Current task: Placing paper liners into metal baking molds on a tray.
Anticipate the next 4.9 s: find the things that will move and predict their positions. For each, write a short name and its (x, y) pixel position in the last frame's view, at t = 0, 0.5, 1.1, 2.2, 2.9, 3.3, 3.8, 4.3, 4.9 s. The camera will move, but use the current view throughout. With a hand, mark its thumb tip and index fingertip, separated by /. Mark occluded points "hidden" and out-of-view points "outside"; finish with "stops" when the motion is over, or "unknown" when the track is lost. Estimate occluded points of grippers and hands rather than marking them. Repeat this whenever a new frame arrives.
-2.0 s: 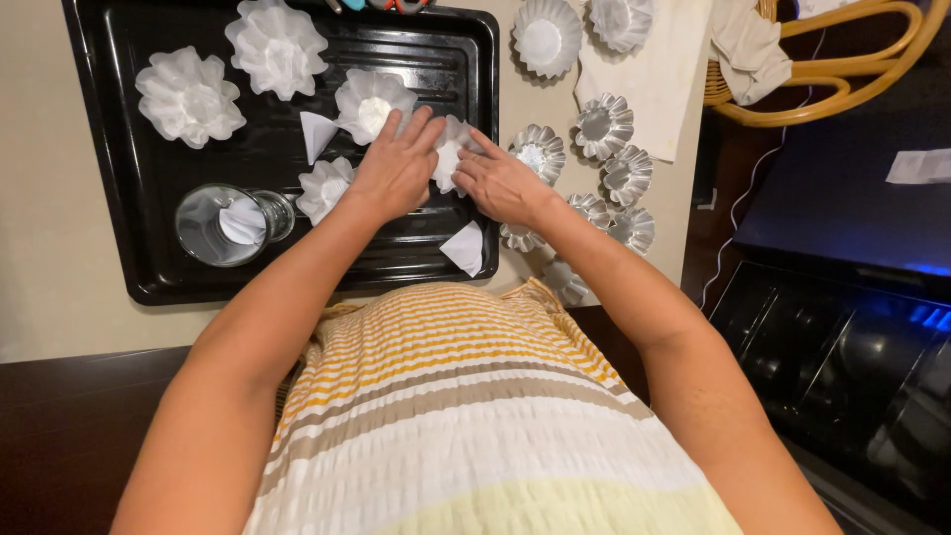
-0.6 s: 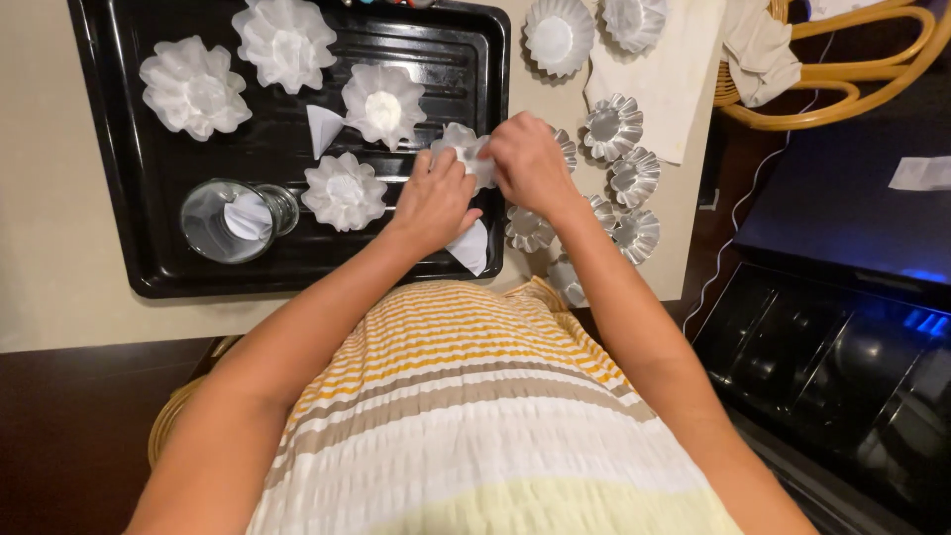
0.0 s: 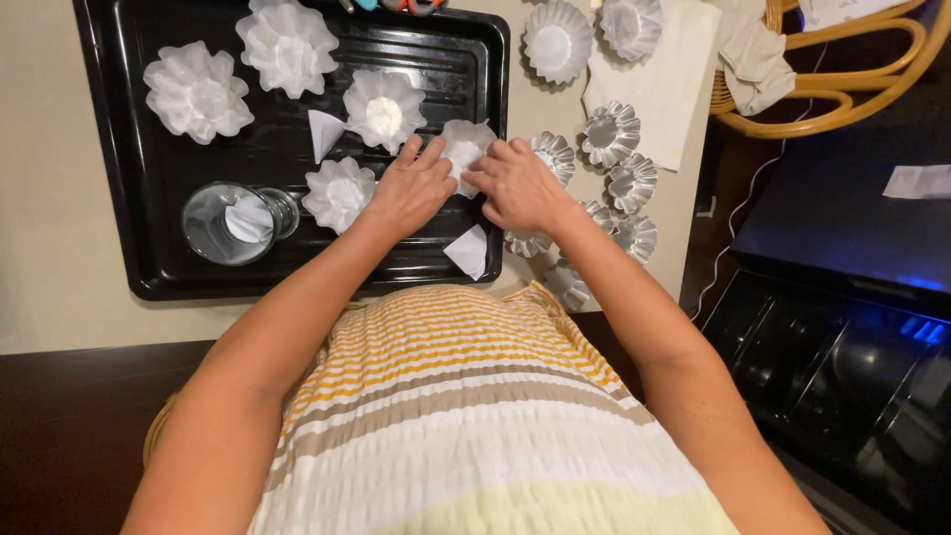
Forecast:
fluted metal mold with paper liner: (465, 155) (463, 145) (463, 144) (446, 72) stops
round white paper liner: (468, 253) (468, 253) (468, 253) (468, 253) (446, 220) (451, 233) (580, 202) (576, 211) (535, 216)
round white paper liner: hidden hidden hidden hidden hidden hidden (443, 255) (498, 238) (464, 188)
left hand: (441, 186)/(438, 186) (441, 181)/(441, 172) (435, 180)/(439, 164) (369, 247)/(374, 223) (447, 245)/(418, 195) (425, 218)/(427, 215) (441, 246)/(443, 219) (491, 270)/(507, 230) (507, 271)/(527, 223)
right hand: (489, 198)/(468, 169) (473, 167)/(456, 140) (478, 171)/(462, 150) (488, 195)/(459, 183) (447, 221)/(460, 223) (481, 215)/(490, 218) (616, 200)/(617, 200) (612, 208)/(610, 208) (545, 204)/(560, 195)

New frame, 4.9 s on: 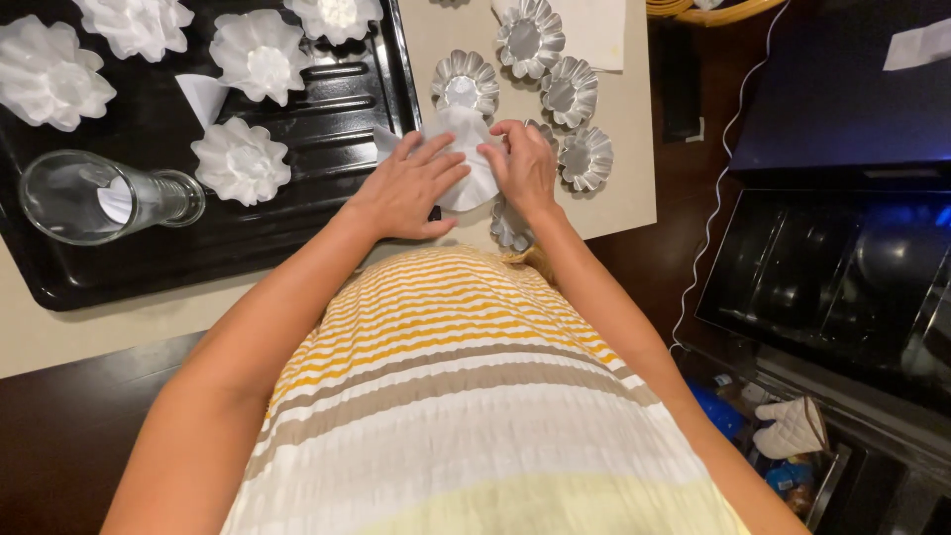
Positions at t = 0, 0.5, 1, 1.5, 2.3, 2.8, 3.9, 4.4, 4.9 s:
round white paper liner: (464, 158) (472, 153) (467, 161) (463, 151) (456, 150) (464, 152) (345, 118) (327, 109) (346, 104)
round white paper liner: (386, 143) (386, 143) (386, 143) (386, 143) (386, 143) (386, 143) (326, 217) (288, 246) (291, 248)
fluted metal baking mold: hidden hidden (467, 166) (462, 157) (457, 156) (464, 156) (344, 123) (326, 114) (346, 108)
left hand: (450, 223)/(462, 168) (452, 221)/(457, 165) (445, 225)/(439, 180) (440, 213)/(439, 172) (436, 213)/(442, 165) (436, 211)/(448, 160) (315, 242)/(311, 232) (275, 272)/(272, 262) (278, 273)/(273, 263)
right hand: (483, 145)/(497, 133) (471, 196)/(472, 172) (479, 207)/(471, 179) (472, 192)/(467, 178) (473, 191)/(460, 163) (510, 167)/(489, 139) (373, 160)/(362, 148) (340, 166)/(334, 129) (333, 141)/(342, 144)

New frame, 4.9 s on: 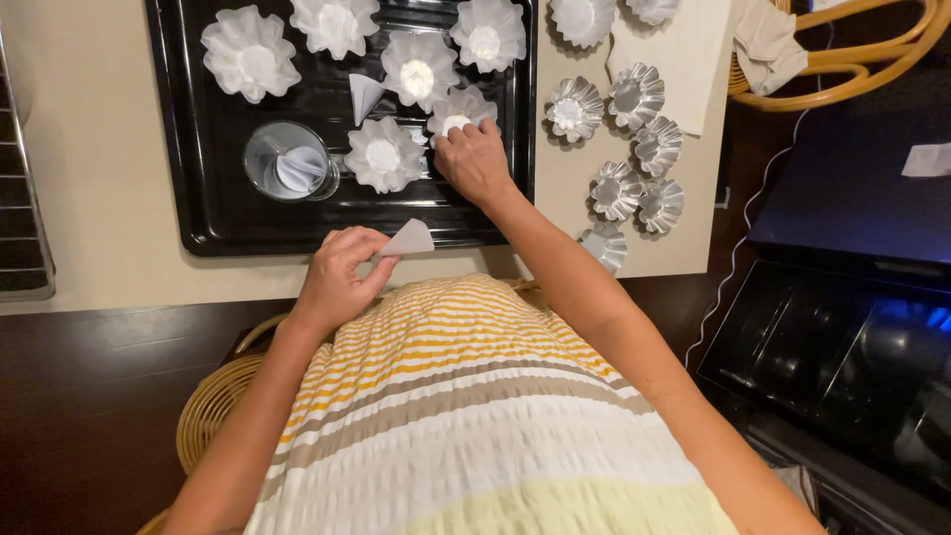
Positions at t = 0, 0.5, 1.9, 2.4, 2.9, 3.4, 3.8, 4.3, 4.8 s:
round white paper liner: (461, 117) (459, 137) stops
round white paper liner: (409, 239) (452, 203) (634, 266) (590, 227) (585, 211) (582, 203) (572, 196) (572, 190) (573, 188)
fluted metal baking mold: (461, 120) (459, 141) stops
fluted metal baking mold: (602, 247) (602, 247) hidden (618, 249) (614, 224) (612, 212) (600, 204) stops
left hand: (393, 261)/(390, 251) (441, 208)/(446, 212) (604, 259)/(610, 255) (573, 225)/(570, 221) (561, 233)/(549, 231) (560, 227)/(549, 222) (551, 219)/(550, 218) (549, 212)/(542, 202) (551, 209)/(547, 200)
right hand: (440, 148)/(448, 152) (486, 201)/(468, 188) (610, 308)/(627, 281) (590, 265)/(585, 247) (589, 244)/(584, 229) (590, 233)/(583, 221) (586, 228)/(581, 215) (586, 224)/(583, 218) (578, 226)/(574, 203)

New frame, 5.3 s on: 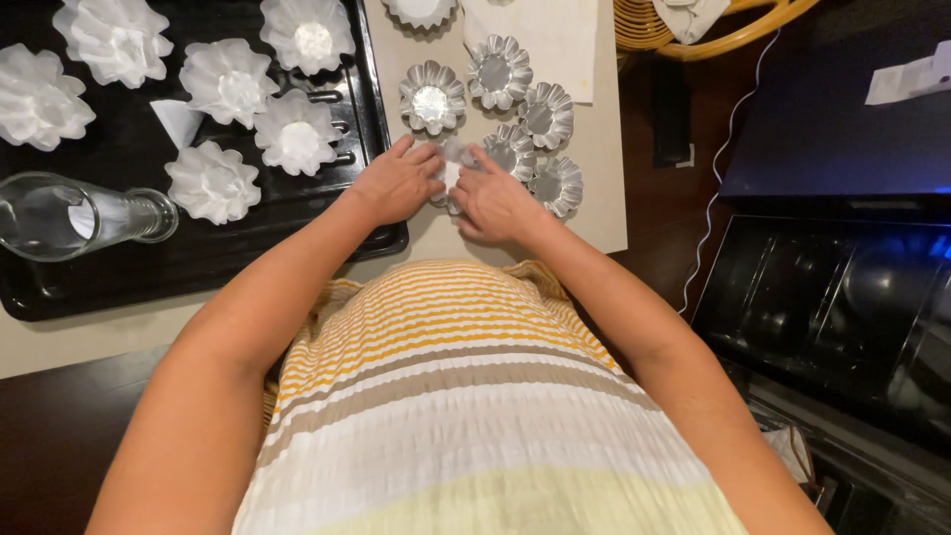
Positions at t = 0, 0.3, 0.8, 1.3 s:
round white paper liner: (452, 169) (446, 157) (445, 155) (435, 146)
fluted metal baking mold: (452, 175) (446, 162) (444, 160) (435, 151)
right hand: (460, 210)/(463, 194) (450, 201)/(457, 180) (466, 187)/(461, 175) (452, 181)/(436, 158)

